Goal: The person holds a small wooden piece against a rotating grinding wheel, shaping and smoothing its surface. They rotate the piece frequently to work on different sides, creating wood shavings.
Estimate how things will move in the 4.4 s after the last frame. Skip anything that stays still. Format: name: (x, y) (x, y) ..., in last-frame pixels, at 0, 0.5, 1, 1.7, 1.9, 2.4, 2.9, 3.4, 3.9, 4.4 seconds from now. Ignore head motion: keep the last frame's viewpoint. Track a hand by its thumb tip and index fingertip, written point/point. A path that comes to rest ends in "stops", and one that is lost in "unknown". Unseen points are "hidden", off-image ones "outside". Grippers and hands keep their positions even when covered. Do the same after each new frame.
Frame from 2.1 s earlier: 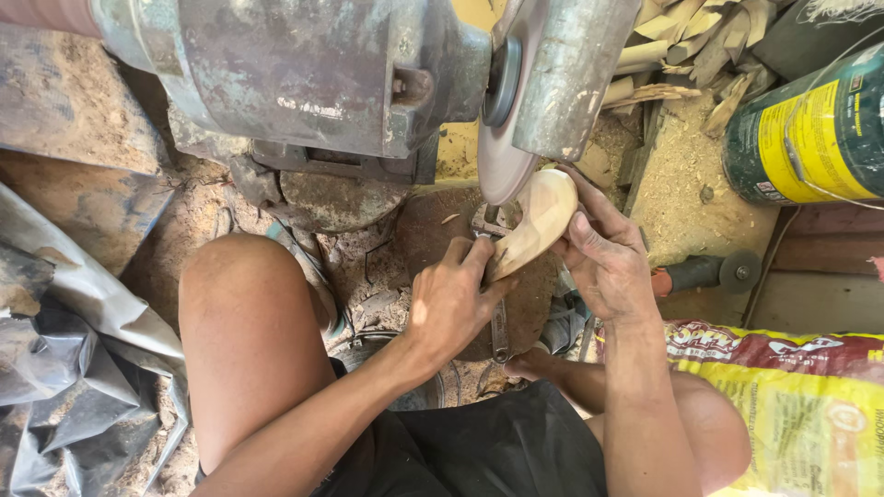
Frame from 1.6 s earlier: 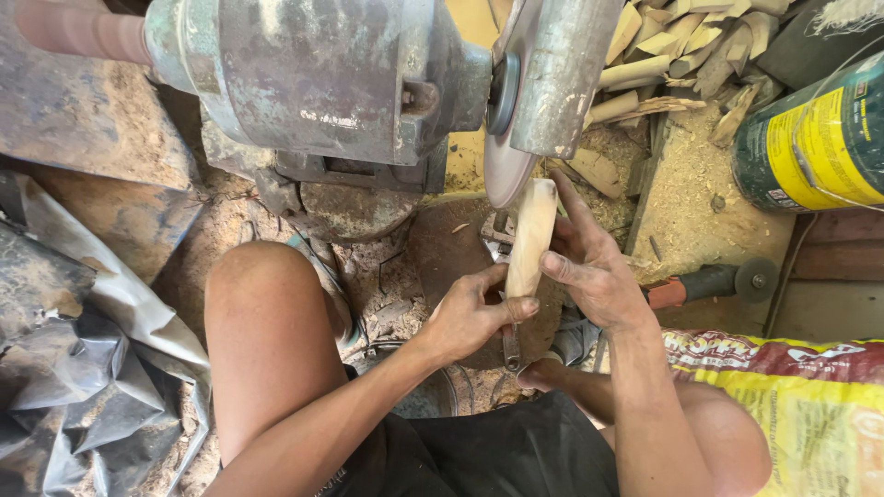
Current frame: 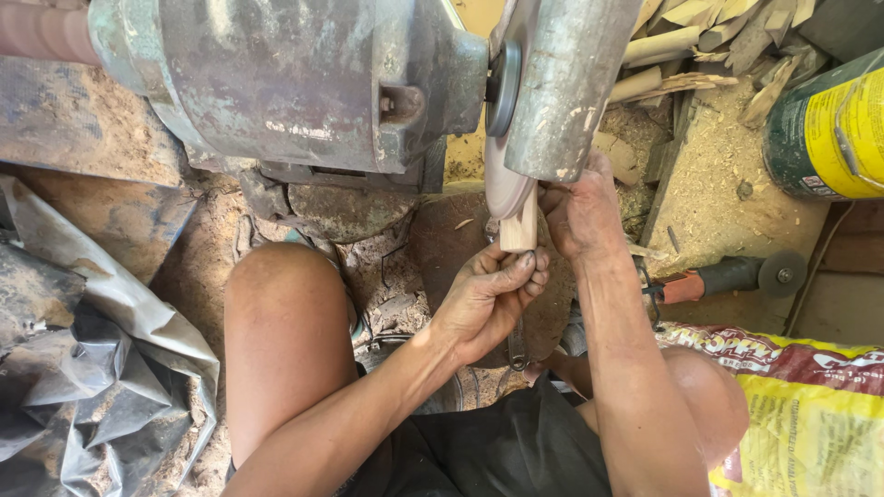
curved light wooden handle piece: (519, 221) (526, 208) (529, 201) (527, 202) (528, 207) (524, 222) (536, 257) (556, 271) (542, 259) (522, 233)
left hand: (529, 259)/(539, 247) (534, 229)/(544, 218) (531, 216)/(542, 208) (537, 235)/(544, 221) (538, 243)/(545, 233) (525, 263)/(540, 263) (536, 336)/(528, 293) (502, 291)/(499, 255) (483, 258)/(489, 231) (462, 231)/(472, 197)
right hand: (544, 159)/(542, 140) (562, 123)/(542, 118) (557, 113)/(543, 102) (550, 131)/(555, 92) (547, 143)/(556, 101) (537, 186)/(553, 124) (571, 272)/(563, 182) (605, 301)/(612, 217) (593, 294)/(590, 222) (570, 265)/(567, 204)

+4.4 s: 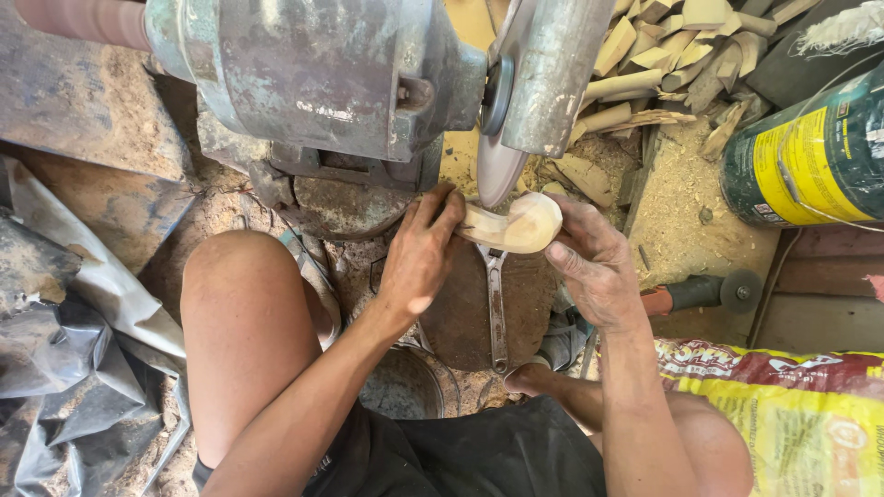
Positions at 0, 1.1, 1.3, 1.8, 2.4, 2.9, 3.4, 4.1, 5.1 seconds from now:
curved light wooden handle piece: (508, 228) (498, 216) (500, 214) (503, 218) (515, 231) (519, 242) (527, 221) (476, 288) (519, 279)
left hand: (452, 229)/(464, 197) (448, 218)/(454, 182) (453, 222)/(459, 181) (496, 253)/(492, 217) (533, 279)/(526, 254) (533, 283)/(536, 284) (521, 273)/(497, 246) (456, 257)/(473, 251) (506, 337)/(488, 283)
right hand: (550, 251)/(548, 200) (526, 236)/(531, 190) (526, 232)/(530, 186) (526, 221)/(524, 180) (530, 208)/(526, 177) (532, 197)/(529, 179) (571, 176)/(550, 165) (518, 312)/(502, 299) (533, 281)/(542, 217)

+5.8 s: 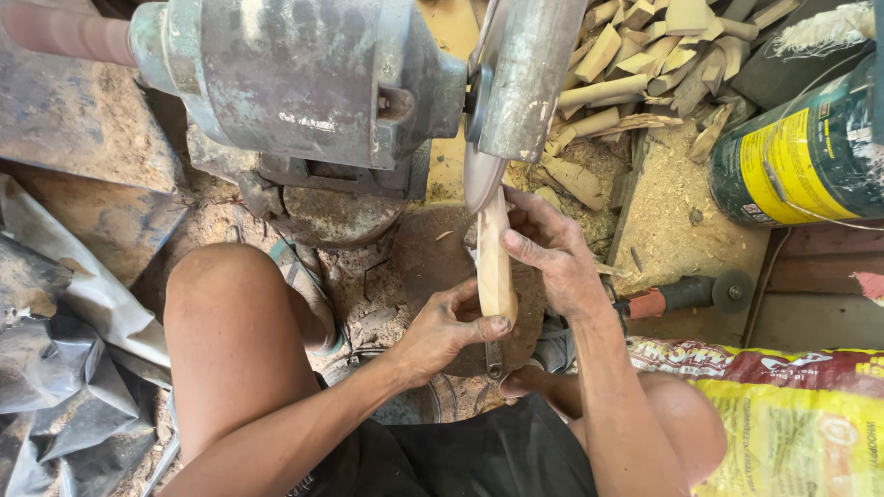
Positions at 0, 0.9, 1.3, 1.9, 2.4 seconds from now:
curved light wooden handle piece: (495, 258) (496, 238) (496, 228) (508, 257) (498, 248)
left hand: (505, 327)/(509, 293) (512, 288)/(512, 259) (508, 259)/(513, 239) (524, 337)/(522, 294) (516, 311)/(514, 269)
right hand: (502, 240)/(497, 193) (504, 189)/(501, 165) (512, 176)/(506, 152) (515, 256)/(516, 189) (502, 209)/(504, 159)

